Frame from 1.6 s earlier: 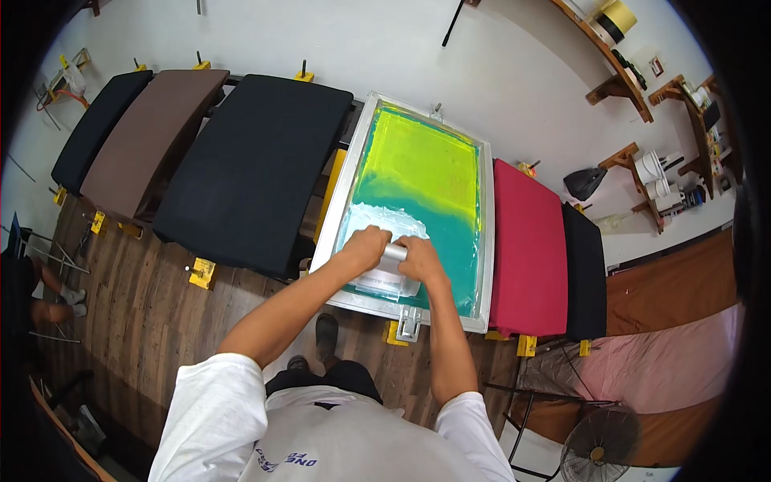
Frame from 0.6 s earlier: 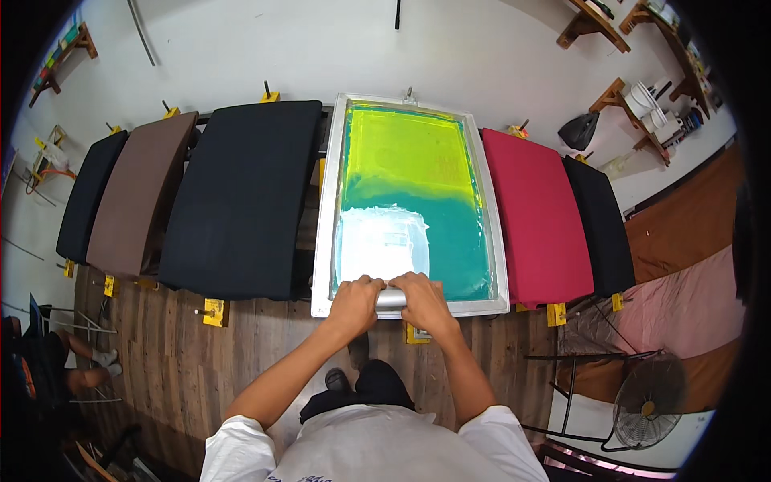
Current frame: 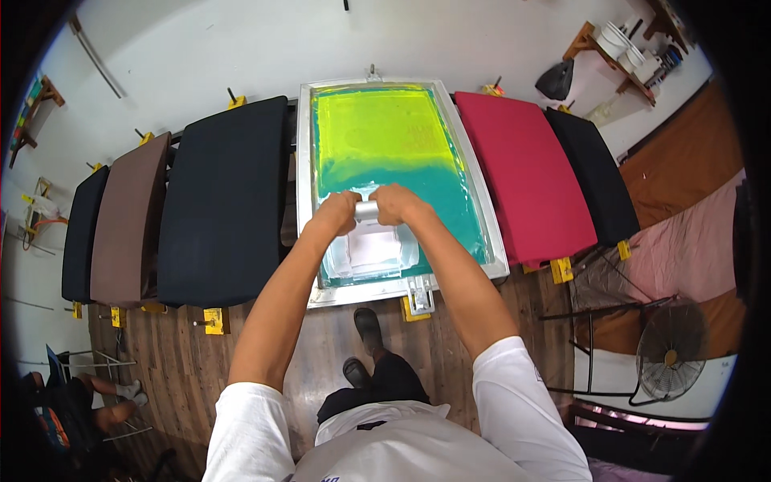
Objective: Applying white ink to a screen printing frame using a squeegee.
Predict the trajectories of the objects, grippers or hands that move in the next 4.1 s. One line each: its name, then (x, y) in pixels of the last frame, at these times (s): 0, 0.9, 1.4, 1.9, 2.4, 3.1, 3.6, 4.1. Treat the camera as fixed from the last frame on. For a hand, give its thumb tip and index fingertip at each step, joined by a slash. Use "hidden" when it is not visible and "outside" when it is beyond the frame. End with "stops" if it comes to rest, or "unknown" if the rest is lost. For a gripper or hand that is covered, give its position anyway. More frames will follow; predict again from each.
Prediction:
aluminum squeegee with yellow blade: (366, 211) (376, 246) (380, 272) (381, 283) stops
left hand: (345, 217)/(358, 207) (354, 250)/(365, 242) (369, 282)/(370, 261) (363, 318)/(358, 277) (371, 342)/(339, 281) (331, 287)/(304, 259) (297, 261)/(309, 280) (292, 257)/(309, 275)
right hand: (386, 219)/(373, 210) (394, 256)/(382, 244) (398, 284)/(382, 255) outside (562, 426)/(471, 447) (514, 211)/(504, 193) (499, 232)/(496, 250) (514, 225)/(505, 250)

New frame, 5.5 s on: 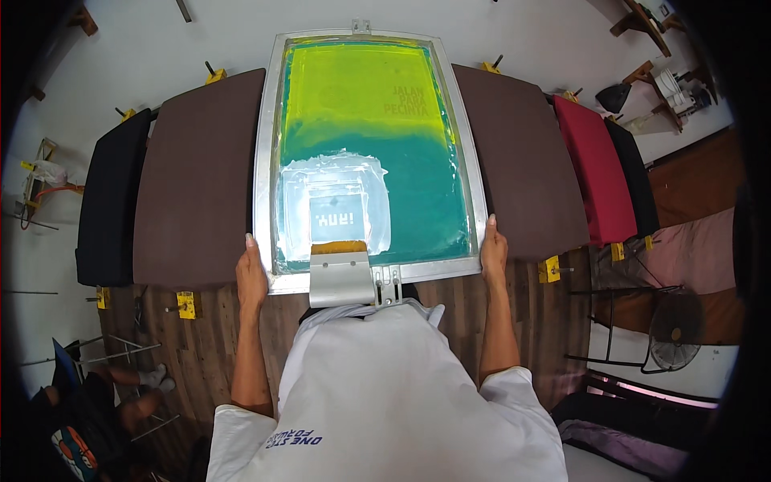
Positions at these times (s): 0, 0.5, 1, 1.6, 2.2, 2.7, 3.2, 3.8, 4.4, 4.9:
aluminum squeegee with yellow blade: (341, 275) (341, 272) (339, 275) (337, 274) (335, 256) (310, 197) (319, 247) (345, 251) (327, 252) (334, 230)
left hand: (247, 238)/(262, 256) (257, 237)/(269, 253) (259, 245)/(270, 253) (333, 316)/(331, 265) (325, 271)/(335, 258) (311, 212)/(314, 201) (318, 266)/(321, 254) (339, 260)/(351, 251) (325, 268)/(338, 242) (336, 233)/(347, 220)
right hand: (491, 217)/(480, 235) (487, 219)/(475, 236) (482, 222)/(474, 240) (353, 305)/(351, 263) (366, 262)/(357, 250) (342, 209)/(336, 195) (352, 257)/(344, 247) (376, 260)/(367, 245) (365, 269)/(349, 239) (373, 237)/(362, 216)

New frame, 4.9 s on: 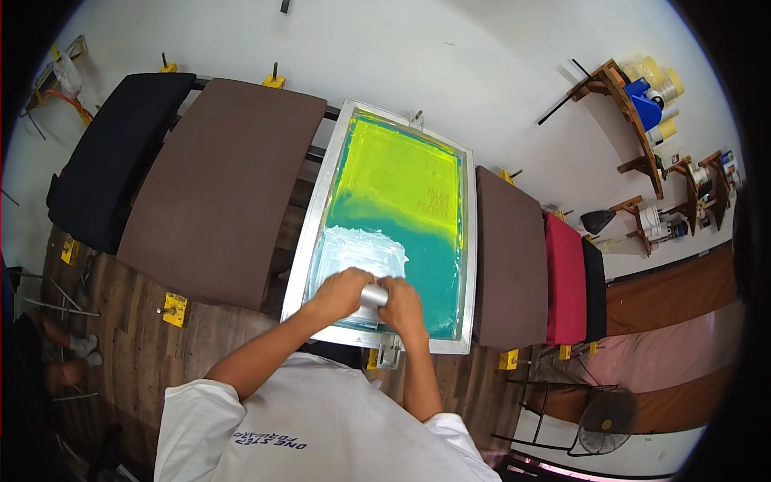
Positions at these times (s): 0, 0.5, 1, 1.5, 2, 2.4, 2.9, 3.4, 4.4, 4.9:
aluminum squeegee with yellow blade: (373, 296) (361, 278) (367, 289) (353, 323) (342, 303) (357, 284) (359, 284) (361, 285) (354, 327) (354, 302)
left hand: (356, 294)/(369, 285) (344, 284)/(359, 273) (348, 293)/(368, 278) (334, 323)/(356, 307) (319, 312)/(348, 291) (338, 291)/(361, 274) (339, 292)/(361, 274) (342, 286)/(361, 272) (331, 332)/(353, 314) (334, 308)/(355, 291)
right hand: (385, 306)/(381, 285) (374, 287)/(370, 272) (382, 300)/(375, 282) (368, 329)/(364, 308) (353, 310)/(352, 293) (374, 292)/(368, 276) (375, 295)/(369, 277) (377, 294)/(369, 274) (369, 334)/(363, 312) (370, 313)/(364, 292)

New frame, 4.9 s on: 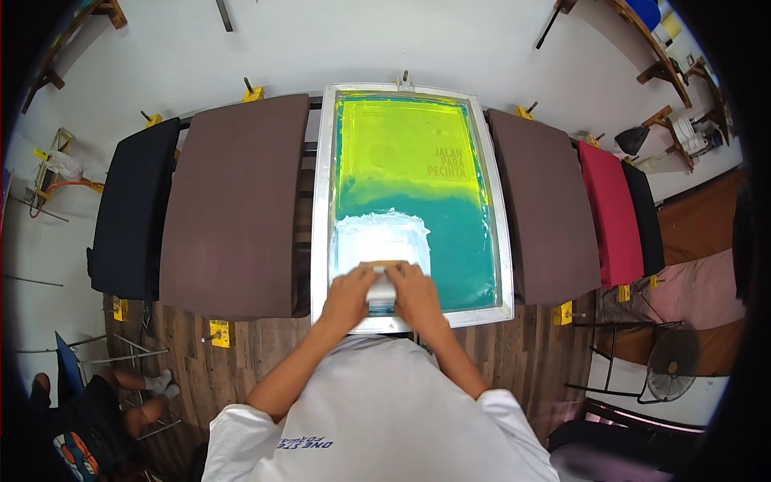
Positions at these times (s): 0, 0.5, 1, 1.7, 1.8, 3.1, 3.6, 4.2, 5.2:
aluminum squeegee with yellow blade: (382, 287) (387, 270) (384, 269) (380, 263) (380, 268) (389, 283) (394, 254) (390, 257) (385, 302)
left hand: (362, 297)/(380, 277) (368, 278)/(386, 259) (364, 277)/(380, 260) (361, 273)/(377, 254) (360, 276)/(376, 255) (367, 287)/(379, 272) (371, 261)/(383, 246) (371, 263)/(382, 249) (362, 310)/(379, 288)
right hand: (401, 294)/(390, 274) (408, 277)/(398, 259) (404, 278)/(392, 258) (399, 272)/(389, 256) (399, 273)/(389, 256) (408, 290)/(394, 267) (408, 265)/(395, 244) (406, 266)/(392, 245) (404, 306)/(389, 287)

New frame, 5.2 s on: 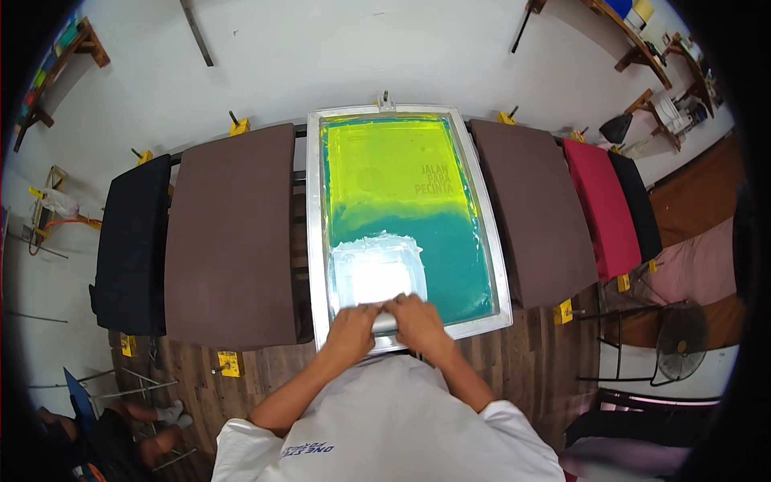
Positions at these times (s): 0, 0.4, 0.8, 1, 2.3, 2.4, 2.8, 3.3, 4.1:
aluminum squeegee with yellow blade: (384, 322) (383, 327) (377, 285) (384, 328) (389, 332) (387, 313) (382, 285) (386, 301) (384, 268)
left hand: (363, 331)/(378, 308) (362, 335)/(375, 310) (360, 294)/(371, 275) (363, 336)/(375, 313) (367, 339)/(380, 316) (366, 317)/(378, 297) (363, 288)/(374, 275) (368, 310)/(376, 300) (366, 278)/(374, 269)
right hand: (403, 323)/(387, 307) (401, 332)/(386, 309) (395, 290)/(383, 273) (403, 332)/(388, 311) (407, 331)/(390, 312) (404, 310)/(388, 297) (395, 288)/(386, 273) (403, 306)/(389, 292) (397, 276)/(389, 263)

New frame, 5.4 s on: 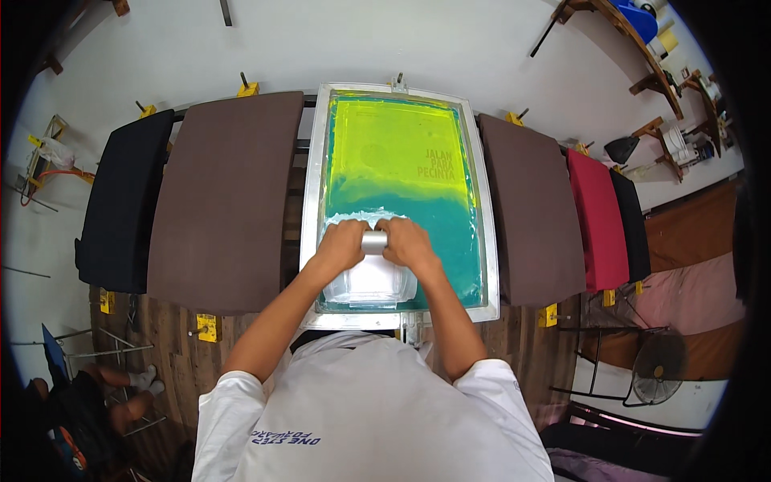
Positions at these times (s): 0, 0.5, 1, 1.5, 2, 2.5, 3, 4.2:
aluminum squeegee with yellow blade: (373, 241) (374, 269) (375, 306) (380, 270) (364, 291) (368, 266) (377, 272) (357, 300)
left hand: (356, 248)/(366, 239) (354, 270)/(367, 256) (357, 311)/(368, 294) (360, 276)/(372, 267) (338, 305)/(358, 281) (356, 274)/(365, 254) (355, 274)/(374, 257) (338, 313)/(348, 296)
right hand: (388, 249)/(380, 236) (388, 277)/(380, 256) (391, 316)/(381, 291) (396, 283)/(387, 268) (370, 302)/(367, 282) (388, 279)/(373, 255) (394, 282)/(382, 260) (375, 297)/(361, 290)

